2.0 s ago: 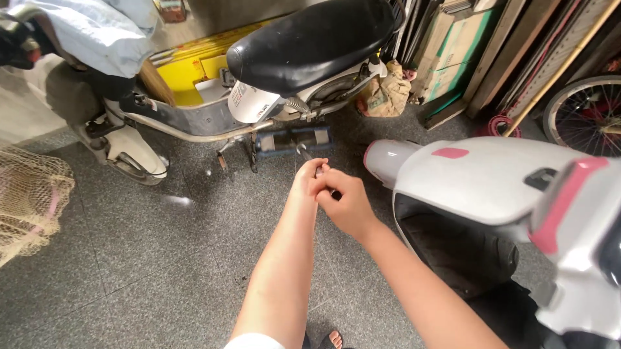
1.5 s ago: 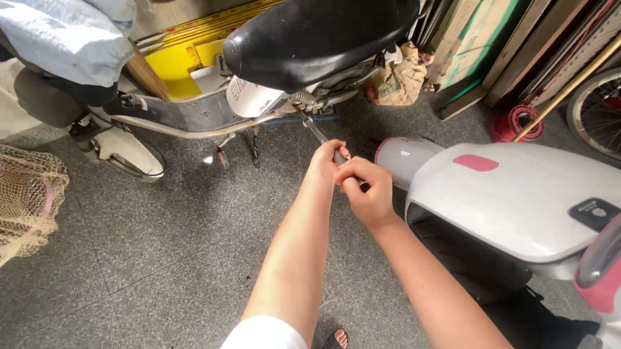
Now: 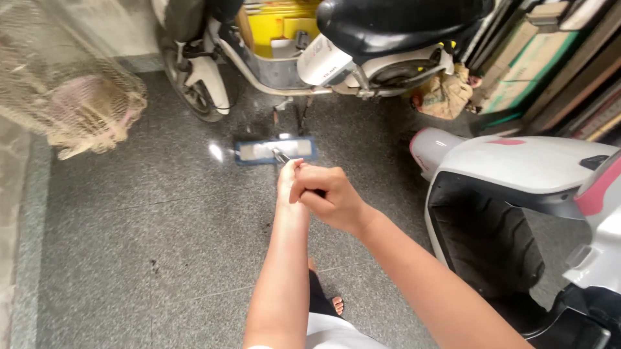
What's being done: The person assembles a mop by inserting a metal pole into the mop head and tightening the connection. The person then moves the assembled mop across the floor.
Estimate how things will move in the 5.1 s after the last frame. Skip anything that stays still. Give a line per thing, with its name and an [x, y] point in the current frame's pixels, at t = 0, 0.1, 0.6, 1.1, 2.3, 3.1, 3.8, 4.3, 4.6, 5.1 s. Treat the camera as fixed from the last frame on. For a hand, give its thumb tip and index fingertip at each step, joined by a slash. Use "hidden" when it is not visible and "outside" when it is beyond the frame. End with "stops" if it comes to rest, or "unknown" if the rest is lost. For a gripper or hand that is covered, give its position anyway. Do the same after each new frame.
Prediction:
flat mop with blue head and metal pole: [282, 157] [281, 145] [286, 107] [270, 97] [271, 99] [323, 169] [398, 113] [412, 113] [399, 112] [389, 81]
left hand: [295, 161]/[302, 164] [306, 154]/[304, 159] [303, 131]/[302, 132] [278, 136]/[282, 122] [292, 120]/[292, 126] [360, 159]/[354, 162] [403, 146]/[406, 147] [416, 138]/[412, 142] [414, 127]/[416, 138] [410, 101]/[411, 103]
right hand: [305, 192]/[298, 205] [311, 182]/[304, 192] [289, 130]/[281, 138] [265, 137]/[258, 145] [282, 130]/[277, 138] [390, 168]/[369, 174] [397, 131]/[396, 117] [421, 147]/[419, 148] [444, 130]/[427, 125] [430, 81]/[406, 75]

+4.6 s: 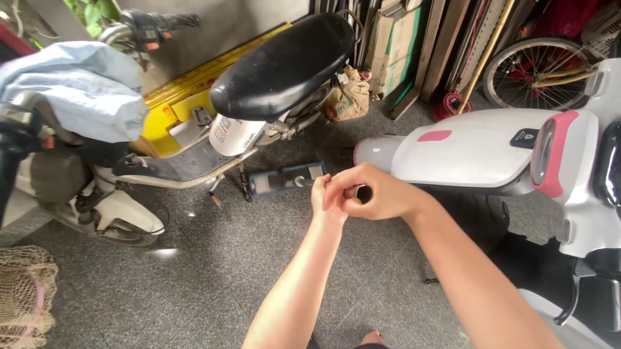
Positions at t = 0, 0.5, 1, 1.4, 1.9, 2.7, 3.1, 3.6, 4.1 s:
flat mop with blue head and metal pole: [304, 181] [276, 157] [317, 102] [355, 84] [376, 63] [401, 36] [413, 36] [435, 43] [432, 56]
left hand: [326, 170]/[333, 179] [309, 148]/[310, 150] [317, 113]/[317, 117] [340, 110]/[336, 115] [360, 97]/[356, 101] [393, 67]/[391, 73] [402, 74]/[401, 78] [433, 79]/[441, 82] [423, 96]/[415, 99]
right hand: [350, 203]/[332, 208] [310, 163]/[284, 170] [330, 55]/[322, 56] [390, 7]/[380, 8] outside outside outside outside [488, 17]/[488, 7]

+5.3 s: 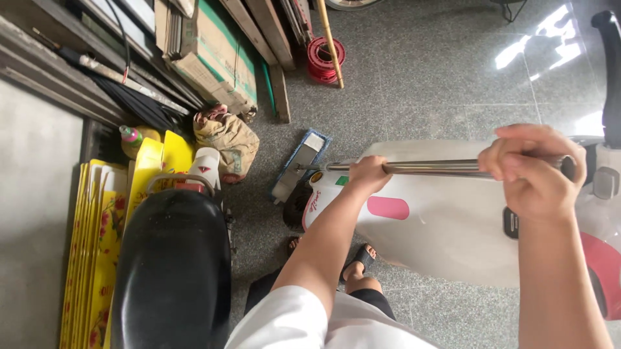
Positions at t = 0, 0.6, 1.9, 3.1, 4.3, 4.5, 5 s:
flat mop with blue head and metal pole: [386, 168] [307, 174] [349, 169] [355, 113] [328, 78] [321, 77] [331, 96]
left hand: [389, 168]/[385, 177] [310, 173]/[313, 182] [347, 169]/[348, 178] [360, 118]/[362, 113] [349, 88]/[354, 93] [338, 86]/[340, 93] [355, 108]/[354, 114]
right hand: [516, 160]/[504, 133] [390, 154]/[378, 140] [457, 162]/[446, 142] [408, 88]/[403, 85] [380, 94]/[378, 97] [365, 95]/[361, 97] [393, 110]/[377, 108]

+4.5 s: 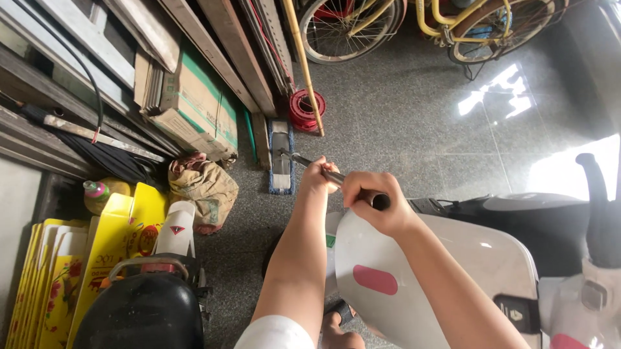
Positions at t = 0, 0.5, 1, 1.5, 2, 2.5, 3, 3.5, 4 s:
flat mop with blue head and metal pole: [304, 161] [315, 184] [327, 174] [329, 190] [343, 204] [339, 188] [354, 207] [367, 187] [346, 168]
left hand: [320, 158]/[323, 164] [339, 182]/[337, 188] [348, 175]/[342, 180] [352, 188]/[351, 192] [375, 201]/[374, 201] [363, 184]/[362, 187] [375, 203]/[370, 205] [378, 192]/[377, 191] [360, 150]/[357, 153]
right hand: [352, 204]/[348, 207] [383, 228]/[366, 227] [377, 224]/[369, 224] [400, 240]/[387, 241] [434, 237]/[426, 239] [397, 232]/[385, 231] [428, 246]/[416, 243] [459, 213]/[445, 210] [438, 154]/[426, 149]

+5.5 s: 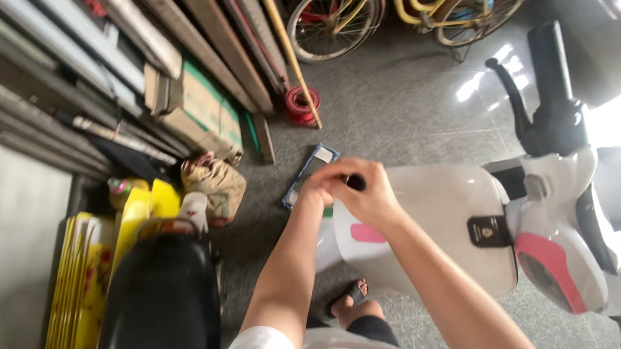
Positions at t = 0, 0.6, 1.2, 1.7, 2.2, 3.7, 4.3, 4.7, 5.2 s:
flat mop with blue head and metal pole: [310, 173] [299, 248] outside outside outside outside outside outside outside
left hand: [329, 166]/[327, 172] [294, 213]/[292, 219] [310, 339]/[317, 348] outside/[344, 334] [508, 340]/[486, 317] outside outside outside outside
right hand: [325, 185]/[316, 179] [330, 289]/[314, 287] outside outside outside outside outside outside outside

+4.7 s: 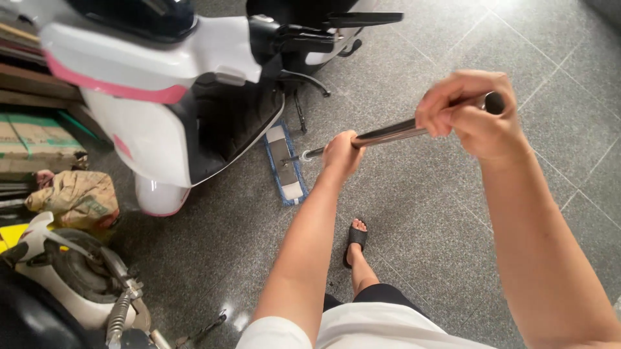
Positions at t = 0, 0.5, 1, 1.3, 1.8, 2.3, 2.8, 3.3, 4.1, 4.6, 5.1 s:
flat mop with blue head and metal pole: [358, 142] [278, 203] [222, 245] [287, 198] [391, 137] [381, 150] [288, 265] [254, 330] [463, 180] [447, 163] [320, 243]
left hand: [363, 147]/[357, 150] [294, 198]/[292, 199] [238, 239]/[237, 240] [292, 196]/[291, 198] [379, 146]/[378, 143] [378, 151]/[376, 151] [297, 246]/[297, 244] [264, 295]/[264, 296] [432, 173]/[429, 173] [429, 168]/[421, 164] [323, 235]/[317, 229]
right hand: [451, 109]/[431, 113] [334, 165]/[316, 150] [235, 225]/[226, 226] [327, 175]/[316, 175] [497, 136]/[477, 137] [484, 137]/[462, 121] [350, 245]/[328, 231] outside outside/[619, 181] [580, 125]/[553, 103] [377, 201]/[351, 184]

